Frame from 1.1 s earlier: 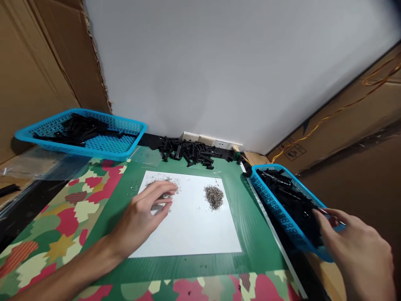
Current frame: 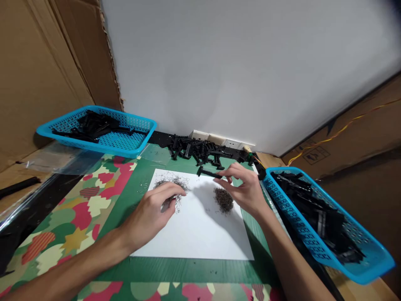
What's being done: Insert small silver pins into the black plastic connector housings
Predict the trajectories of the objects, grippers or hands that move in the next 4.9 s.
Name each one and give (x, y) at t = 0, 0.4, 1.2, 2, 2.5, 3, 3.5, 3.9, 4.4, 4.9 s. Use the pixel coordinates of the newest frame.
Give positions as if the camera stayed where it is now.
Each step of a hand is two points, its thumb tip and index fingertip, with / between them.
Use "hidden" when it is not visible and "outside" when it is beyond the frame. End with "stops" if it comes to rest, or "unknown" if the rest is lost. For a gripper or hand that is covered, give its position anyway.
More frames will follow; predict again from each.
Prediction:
black plastic connector housing: (210, 174) (190, 197) (188, 194) (190, 192) (188, 191) (189, 194) (189, 188) (191, 193) (192, 195) (178, 180)
thin metal rod tool: hidden hidden hidden hidden (193, 201) (197, 204) (203, 213) (203, 220) hidden hidden
left hand: (174, 199)/(187, 197) (185, 201)/(192, 194) (186, 202)/(192, 194) (192, 206)/(197, 205) (188, 202)/(190, 213) (190, 206)/(190, 214) (183, 202)/(183, 192) (184, 207)/(184, 194) (185, 208)/(188, 205) (175, 189)/(175, 188)
right hand: (218, 177)/(218, 177) (207, 198)/(205, 194) (207, 203)/(207, 208) (198, 195)/(198, 199) (191, 200)/(191, 204) (197, 207)/(197, 209) (203, 206)/(199, 209) (199, 208)/(195, 214) (208, 190)/(211, 193) (209, 200)/(202, 204)

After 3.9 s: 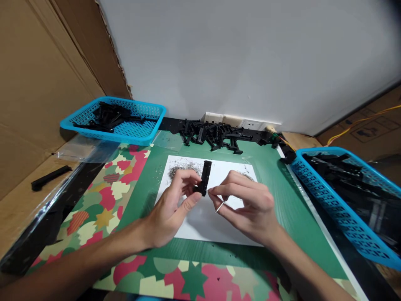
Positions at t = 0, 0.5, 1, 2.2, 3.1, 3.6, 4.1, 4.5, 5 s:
black plastic connector housing: (205, 178) (207, 180) (190, 165) (188, 163) (205, 180) (204, 176) (200, 171) stops
thin metal rod tool: (220, 207) hidden hidden (207, 183) (212, 202) (219, 194) (218, 197) (220, 198) (221, 199)
left hand: (198, 192)/(198, 180) (199, 194)/(203, 191) (187, 174)/(187, 173) (187, 173)/(191, 180) (198, 187)/(198, 193) (200, 183)/(199, 195) (199, 182)/(202, 192) stops
right hand: (215, 194)/(210, 200) (225, 175)/(228, 178) (226, 186)/(218, 189) (206, 185)/(205, 189) (201, 195)/(198, 192) (202, 190)/(203, 187) (206, 186)/(202, 188) stops

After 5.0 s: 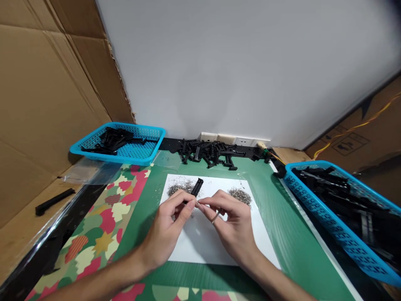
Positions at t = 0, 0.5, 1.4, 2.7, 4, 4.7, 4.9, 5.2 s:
black plastic connector housing: (195, 190) (196, 194) (197, 201) (210, 210) (205, 220) (211, 219) (256, 206) (346, 188)
thin metal rod tool: (216, 217) (232, 231) (229, 249) hidden (211, 204) (218, 227) (265, 214) (356, 191)
left hand: (195, 202)/(199, 209) (199, 209)/(189, 182) (204, 220)/(191, 184) (198, 217)/(202, 211) (201, 225)/(202, 224) (202, 223)/(206, 216) (200, 219)/(209, 206) (196, 217)/(207, 219)
right hand: (202, 206)/(197, 204) (214, 203)/(210, 203) (211, 214)/(203, 217) (217, 209)/(210, 206) (207, 211)/(209, 220) (220, 221)/(217, 224) (269, 211)/(263, 213) (354, 192)/(358, 196)

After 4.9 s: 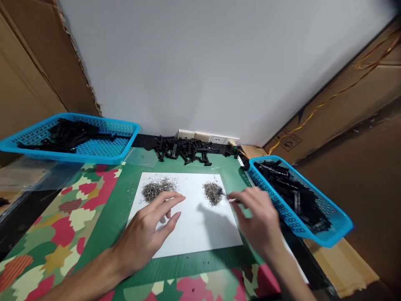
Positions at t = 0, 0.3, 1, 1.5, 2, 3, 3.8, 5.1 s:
black plastic connector housing: (226, 195) (287, 175) hidden hidden hidden hidden hidden hidden
black plastic connector housing: hidden hidden (212, 166) (163, 181) (158, 178) (168, 190) (165, 183) (173, 196)
thin metal rod tool: (232, 201) (293, 177) (233, 190) (172, 203) (167, 213) (183, 205) (185, 200) (186, 224)
left hand: (176, 213)/(185, 199) (172, 211)/(183, 212) (168, 208)/(180, 208) (160, 182)/(167, 177) (161, 186)/(157, 168) (172, 195)/(172, 203) (166, 196)/(176, 197) (169, 213)/(166, 209)
right hand: (235, 198)/(230, 200) (292, 178)/(294, 181) (213, 170)/(215, 171) (174, 203)/(158, 193) (176, 211)/(168, 214) (178, 200)/(170, 195) (181, 197)/(177, 198) (177, 213)/(165, 213)

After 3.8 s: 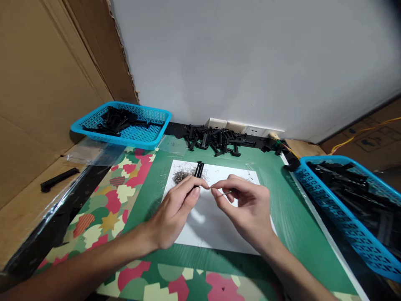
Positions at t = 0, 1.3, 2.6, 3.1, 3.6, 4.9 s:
black plastic connector housing: (198, 174) (206, 188) (209, 189) (209, 189) (216, 195) (211, 201)
thin metal rod tool: (220, 196) (225, 225) (231, 218) (229, 217) (227, 215) (226, 221)
left hand: (199, 188)/(210, 190) (202, 206)/(199, 201) (202, 206)/(198, 200) (201, 206)/(198, 200) (207, 209)/(205, 197) (205, 206)/(213, 197)
right hand: (215, 192)/(212, 192) (213, 209)/(202, 208) (218, 207)/(207, 207) (215, 206)/(208, 206) (227, 198)/(216, 203) (228, 205)/(217, 207)

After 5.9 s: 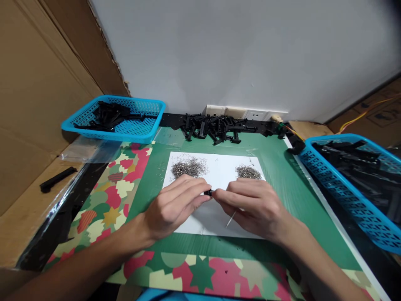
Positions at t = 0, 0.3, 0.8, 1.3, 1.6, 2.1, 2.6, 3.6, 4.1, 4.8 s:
black plastic connector housing: (211, 193) (220, 192) (215, 194) (213, 194) (212, 194) (212, 188) (222, 197) outside hidden hidden
thin metal rod tool: (231, 219) (228, 201) (226, 176) (222, 176) (220, 180) (238, 176) (257, 212) hidden hidden hidden
left hand: (205, 198)/(214, 189) (208, 200)/(213, 193) (208, 199)/(212, 195) (208, 200)/(210, 197) (207, 199)/(211, 195) (206, 194)/(209, 185) (210, 204)/(217, 194) (204, 246)/(204, 235) (205, 234)/(204, 229) (207, 220)/(204, 225)
right hand: (225, 199)/(214, 199) (238, 183)/(225, 181) (219, 179)/(222, 185) (214, 183)/(217, 192) (214, 184)/(216, 196) (229, 185)/(224, 187) (256, 196)/(246, 196) outside (286, 147)/(279, 148) (239, 142)/(240, 141)

